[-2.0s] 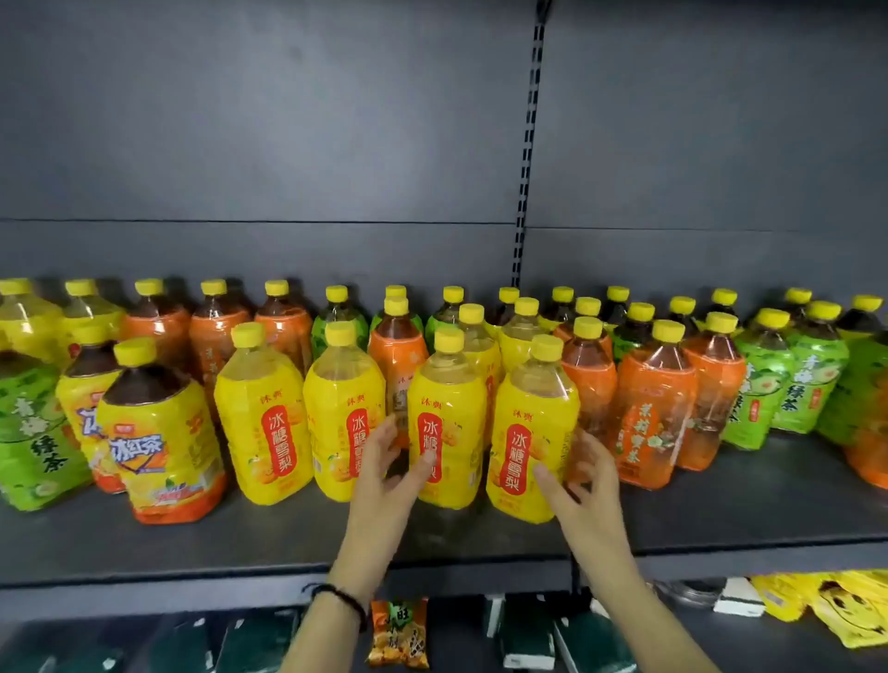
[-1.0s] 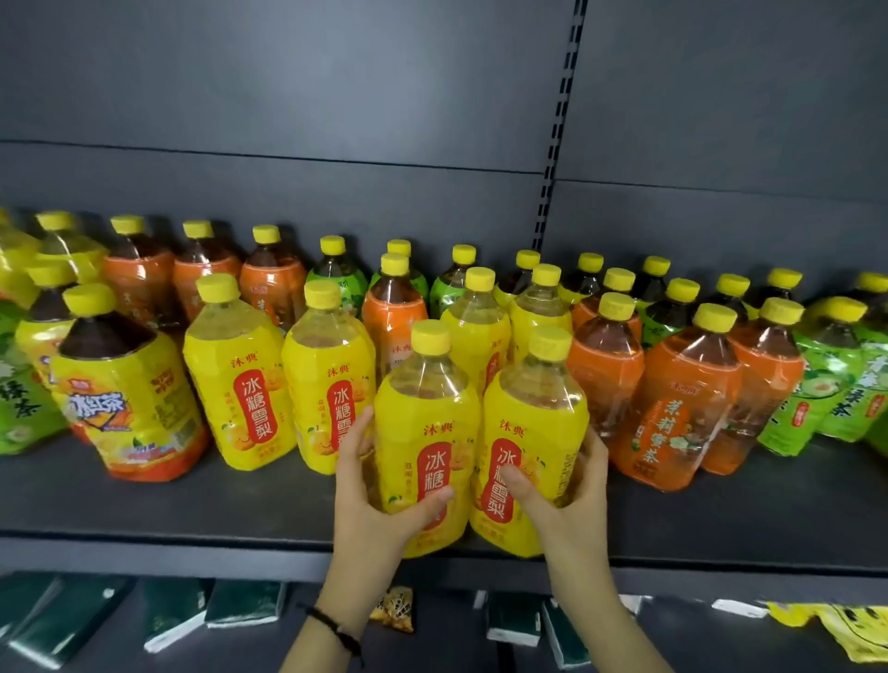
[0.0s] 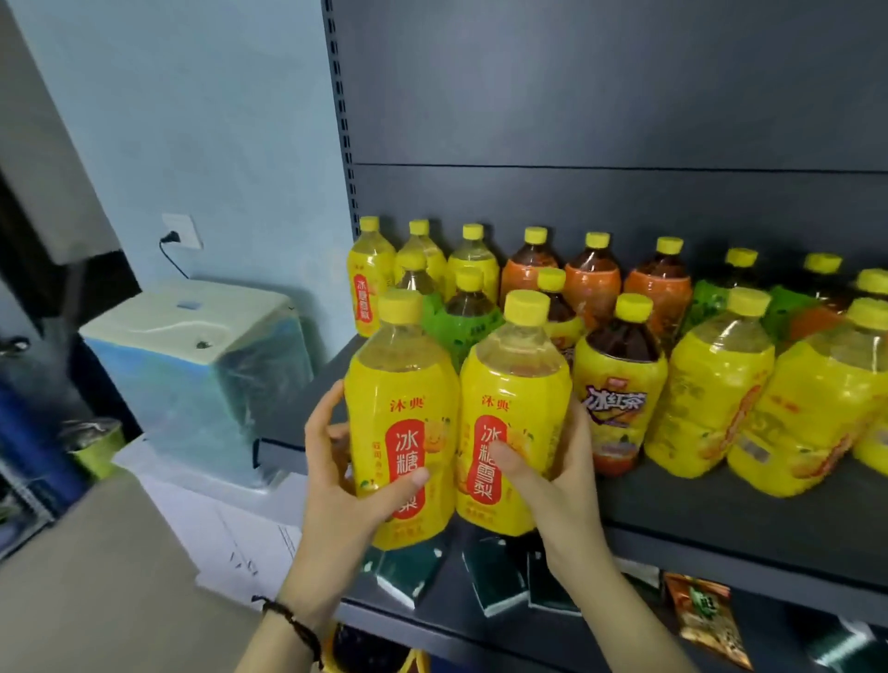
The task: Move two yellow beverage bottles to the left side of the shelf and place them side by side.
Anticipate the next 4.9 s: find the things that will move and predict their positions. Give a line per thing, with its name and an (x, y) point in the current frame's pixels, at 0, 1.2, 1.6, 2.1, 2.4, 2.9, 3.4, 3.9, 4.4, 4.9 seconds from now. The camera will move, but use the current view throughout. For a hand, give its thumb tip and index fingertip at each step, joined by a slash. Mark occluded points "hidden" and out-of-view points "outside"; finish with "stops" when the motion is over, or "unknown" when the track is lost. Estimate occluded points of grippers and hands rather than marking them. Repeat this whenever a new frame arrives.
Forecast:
yellow pear drink bottle: (402, 423) (252, 324) (304, 307) (345, 301) (346, 296) stops
yellow pear drink bottle: (512, 416) (330, 329) (379, 316) (399, 306) (403, 302) stops
yellow pear drink bottle: (710, 389) (710, 389) (710, 389) (710, 389) (710, 389) (710, 389) (710, 389) (710, 389) (710, 389) (718, 372)
left hand: (435, 484)/(351, 386) (269, 367)/(240, 313) (321, 341)/(292, 294) (351, 325)/(333, 298) (352, 320)/(334, 294) (335, 329)/(336, 316) (339, 357)/(344, 350) (517, 467)/(519, 456) (745, 450)/(675, 382) (766, 405)/(700, 350)
right hand: (487, 458)/(545, 377) (307, 347)/(370, 313) (353, 328)/(416, 304) (389, 320)/(431, 303) (393, 311)/(440, 300) (394, 318)/(437, 309) (404, 383)/(399, 370) (644, 514)/(642, 497) (839, 479)/(873, 449) (826, 425)/(831, 387)

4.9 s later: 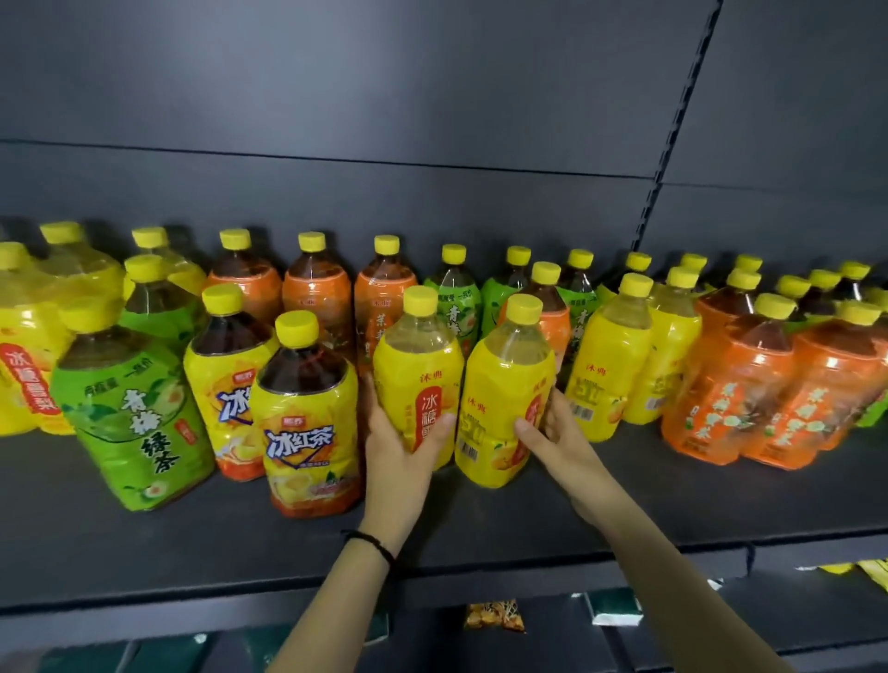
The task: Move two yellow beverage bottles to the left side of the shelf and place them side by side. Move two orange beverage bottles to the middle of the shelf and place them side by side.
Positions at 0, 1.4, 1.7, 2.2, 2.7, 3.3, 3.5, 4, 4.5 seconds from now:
yellow pear drink bottle: (418, 382) (20, 540) outside outside outside outside stops
yellow pear drink bottle: (505, 394) (199, 502) outside outside (2, 389) stops
iced black tea bottle with yellow label: (305, 419) (305, 419) (305, 419) (305, 419) (305, 419) (305, 419) (305, 419) (305, 419) (346, 415)
left hand: (453, 412)/(390, 363) (14, 598)/outside outside outside outside outside outside (235, 504)/(216, 468) (352, 465)/(314, 416)
right hand: (504, 421)/(524, 374) (120, 608)/(254, 453) outside/(40, 467) outside/(21, 399) outside/(54, 377) (19, 463)/(33, 422) (60, 484)/(46, 469) (344, 494)/(350, 480) (359, 453)/(386, 397)

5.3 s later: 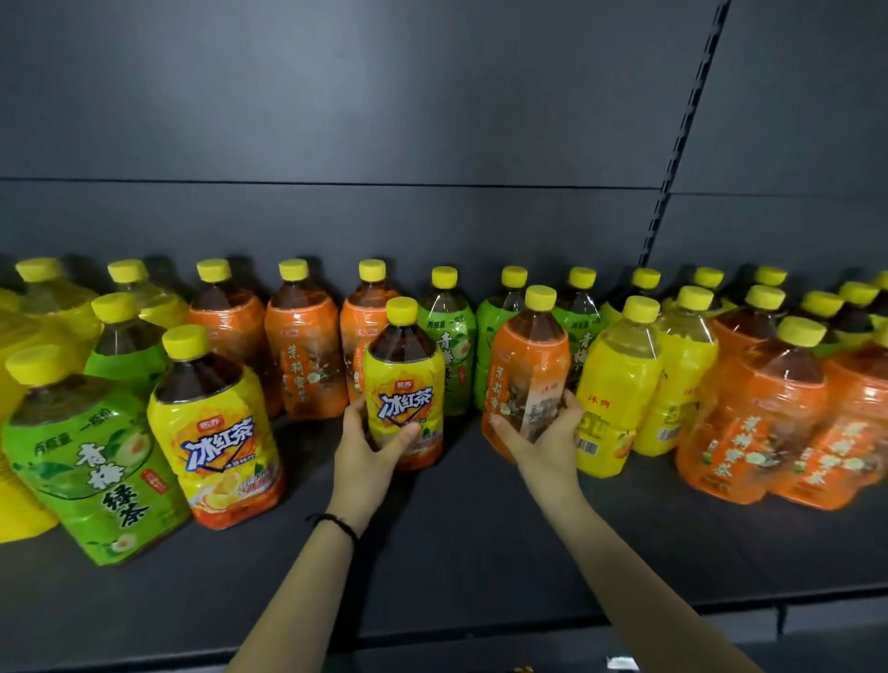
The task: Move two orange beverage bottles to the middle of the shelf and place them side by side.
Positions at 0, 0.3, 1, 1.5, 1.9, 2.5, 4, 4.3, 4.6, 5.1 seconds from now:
iced black tea bottle with yellow label: (404, 386) (405, 378) (420, 366) (420, 366) (420, 366) (420, 366) (420, 366) (420, 366) (420, 366) (425, 372)
orange jasmine tea bottle: (526, 377) (522, 383) (506, 418) (504, 420) (504, 419) (502, 435) (320, 388) (315, 383) (309, 372) (309, 372)
orange jasmine tea bottle: (756, 413) (756, 413) (756, 413) (756, 413) (737, 411) (735, 417) (421, 442) (407, 435) (379, 427) (375, 426)
left hand: (414, 425)/(376, 397) (420, 413)/(387, 387) (524, 448)/(483, 397) (528, 456)/(477, 410) (540, 457)/(480, 414) (539, 473)/(473, 434) (332, 406)/(288, 391) (322, 424)/(304, 417) (383, 475)/(334, 420) (375, 470)/(338, 424)
right hand: (495, 420)/(555, 386) (502, 427)/(552, 391) (535, 471)/(543, 424) (719, 431)/(755, 424) (739, 439)/(817, 425) (747, 450)/(820, 422) (414, 501)/(441, 423) (399, 487)/(429, 418) (410, 457)/(410, 423) (410, 396)/(441, 355)

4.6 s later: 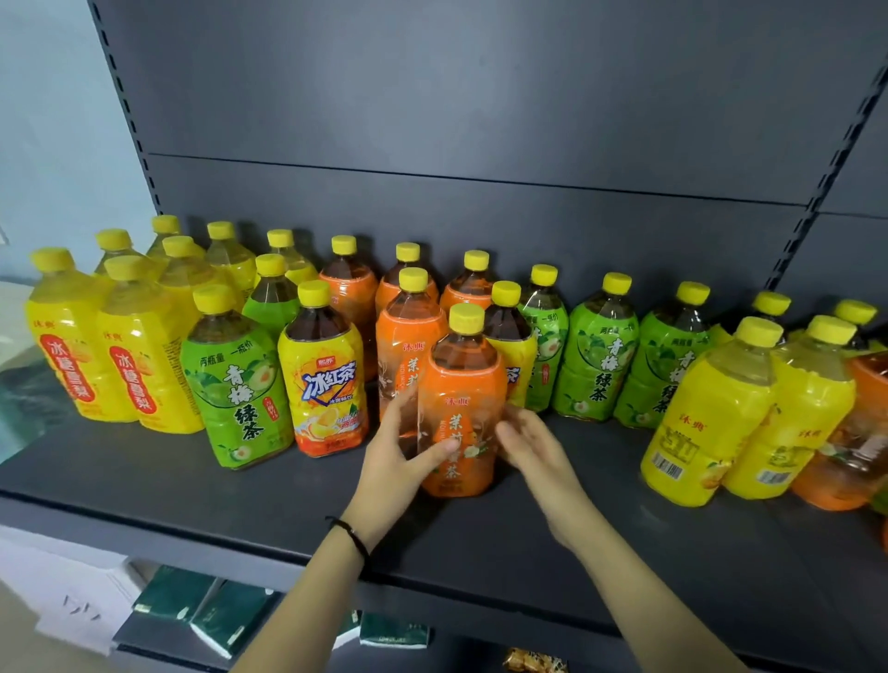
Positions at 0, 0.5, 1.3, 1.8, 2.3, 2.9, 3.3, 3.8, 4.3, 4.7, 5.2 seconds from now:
iced black tea bottle with yellow label: (511, 347) (512, 361) (588, 391) (581, 385) (559, 385) (548, 394) (554, 411) (618, 459) (885, 529) outside outside
iced black tea bottle with yellow label: (323, 372) (323, 372) (323, 372) (323, 372) (323, 372) (329, 365) (335, 369) (428, 430) (670, 506) (772, 513) outside
orange jasmine tea bottle: (461, 404) (459, 401) (480, 368) (476, 356) stops
left hand: (460, 444)/(423, 388) (454, 437)/(426, 393) (507, 409)/(443, 357) (508, 390)/(433, 351) (455, 391)/(387, 355) (370, 393)/(288, 375) (369, 405)/(298, 373) (449, 475)/(398, 423) (669, 551)/(591, 485) (753, 569)/(669, 482) (831, 533)/(785, 487)
right hand: (488, 432)/(491, 403) (494, 380)/(528, 349) (583, 411)/(614, 377) (573, 407)/(600, 374) (555, 404)/(582, 371) (542, 413)/(583, 383) (548, 436)/(591, 406) (605, 485)/(654, 443) (848, 557)/(866, 489) (858, 563)/(876, 488) outside

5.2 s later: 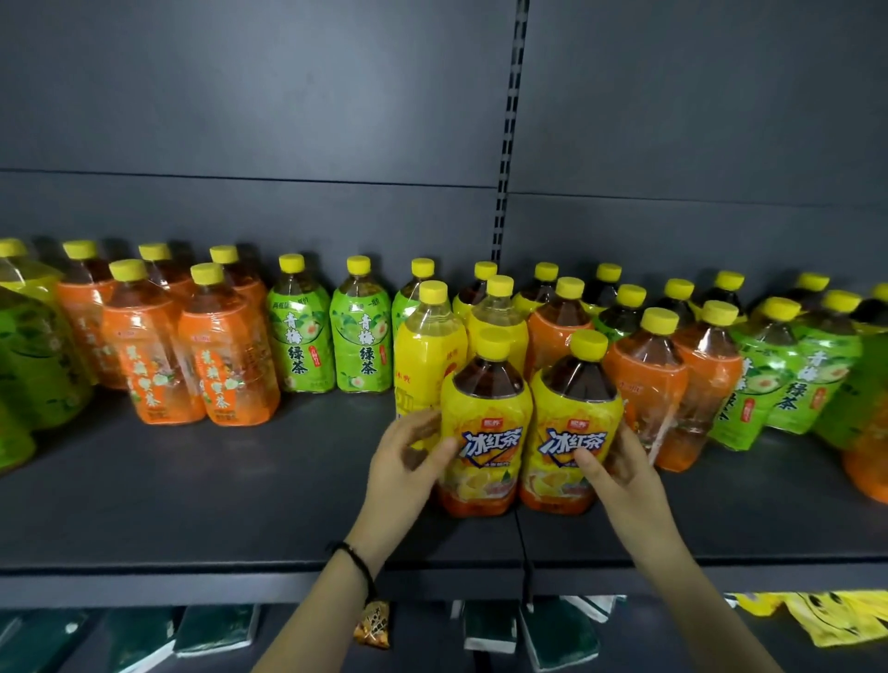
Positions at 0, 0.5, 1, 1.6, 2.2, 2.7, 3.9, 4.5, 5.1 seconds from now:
iced black tea bottle with yellow label: (572, 426) (568, 425) (573, 423) (573, 423) (573, 423) (573, 423) (587, 425) (550, 406) (494, 389)
iced black tea bottle with yellow label: (484, 427) (487, 421) (487, 421) (487, 421) (487, 421) (487, 421) (491, 356) (486, 315) (486, 315)
yellow pear drink bottle: (427, 354) (417, 370) (340, 366) stops
yellow pear drink bottle: (498, 322) (498, 322) (498, 322) (498, 322) (488, 336) (417, 383) (383, 382) stops
left hand: (462, 443)/(444, 415) (434, 389)/(387, 337) (344, 380)/(301, 344) (491, 425)/(477, 373) (511, 372)/(474, 322) (458, 403)/(372, 361) (499, 402)/(455, 356) (547, 448)/(510, 389) (495, 419)/(461, 372)
right hand: (574, 454)/(589, 406) (575, 455)/(588, 410) (573, 453)/(610, 408) (505, 402)/(534, 359) (520, 405)/(587, 336) (561, 426)/(650, 374) (591, 466)/(630, 407) (551, 450)/(581, 404) (499, 431)/(521, 383)

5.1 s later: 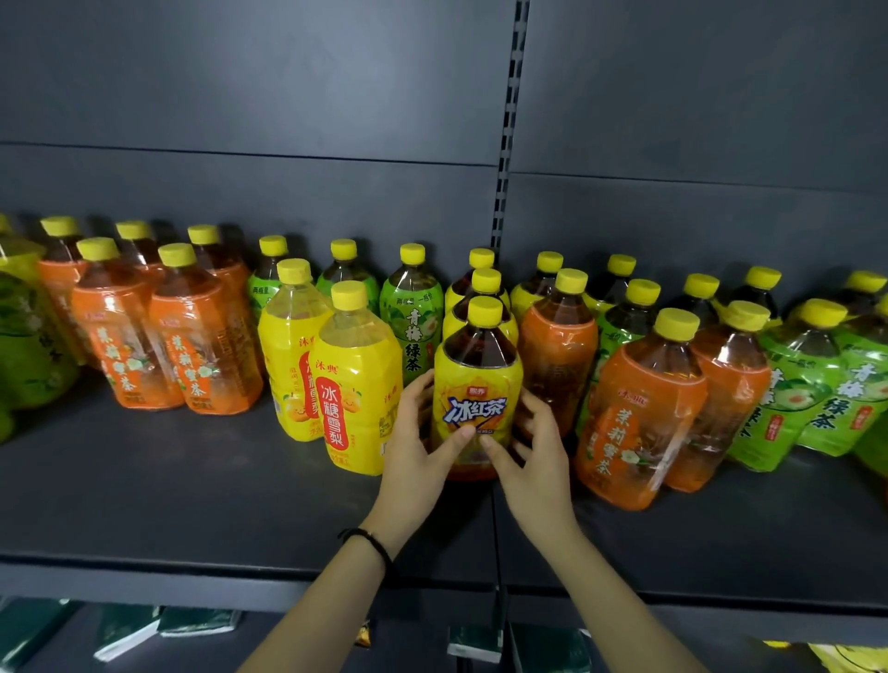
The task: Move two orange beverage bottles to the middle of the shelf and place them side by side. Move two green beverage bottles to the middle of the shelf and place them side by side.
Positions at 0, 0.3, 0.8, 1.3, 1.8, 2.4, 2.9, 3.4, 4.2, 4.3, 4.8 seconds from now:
orange jasmine tea bottle: (642, 412) (642, 412) (647, 421) (596, 468) (568, 463) (384, 459) (89, 419) (50, 366) (67, 364) stops
orange jasmine tea bottle: (723, 395) (723, 395) (723, 395) (723, 395) (697, 415) (532, 441) (191, 426) (123, 375) (141, 368) (143, 368) (156, 368)
left hand: (475, 426)/(440, 372) (478, 428)/(439, 375) (460, 442)/(448, 416) (590, 530)/(550, 437) (567, 522)/(524, 445) (405, 521)/(370, 441) (114, 475)/(115, 412) (66, 414)/(64, 373) outside outside outside
right hand: (481, 438)/(509, 387) (541, 441)/(565, 411) (618, 451)/(687, 408) (698, 442)/(727, 420) (672, 436)/(734, 407) (531, 490)/(567, 414) (164, 475)/(263, 399) (107, 403)/(179, 358) (107, 392)/(207, 357) (108, 393)/(209, 356) (146, 405)/(205, 380)

